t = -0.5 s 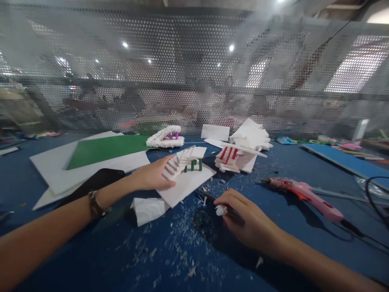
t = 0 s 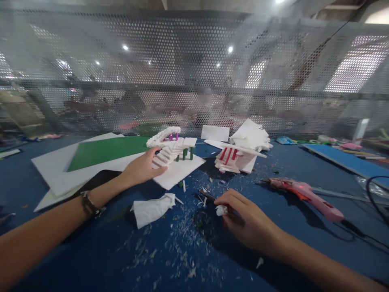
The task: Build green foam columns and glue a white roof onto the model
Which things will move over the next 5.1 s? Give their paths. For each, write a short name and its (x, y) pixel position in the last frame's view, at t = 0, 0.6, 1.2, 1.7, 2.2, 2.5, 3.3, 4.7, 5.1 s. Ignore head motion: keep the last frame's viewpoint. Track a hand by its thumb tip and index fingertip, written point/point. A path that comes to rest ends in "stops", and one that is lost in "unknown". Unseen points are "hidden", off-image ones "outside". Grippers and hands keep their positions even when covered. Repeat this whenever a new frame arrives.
white foam staircase model with green columns: (176, 161) (176, 180) (176, 171) stops
scissors with red and yellow handles: (225, 210) (232, 227) stops
white foam model with red columns and pink flowers: (241, 148) (241, 148) (241, 148) (241, 148) (241, 148) (241, 148) (241, 148) hidden (236, 133)
small white wad: (221, 211) (199, 186) (158, 189) (159, 187) (159, 187) (159, 187) hidden (159, 188) (159, 187)
left hand: (166, 167)/(160, 149) (163, 199)/(163, 174) (153, 196)/(157, 185) (153, 191)/(158, 188) (151, 191)/(158, 188) (152, 192)/(158, 188) (154, 190)/(157, 190) (159, 190)/(160, 189) (159, 189)/(160, 188)
right hand: (228, 215)/(213, 207) (202, 189)/(192, 182) (162, 191)/(154, 190) (162, 189)/(156, 189) stops

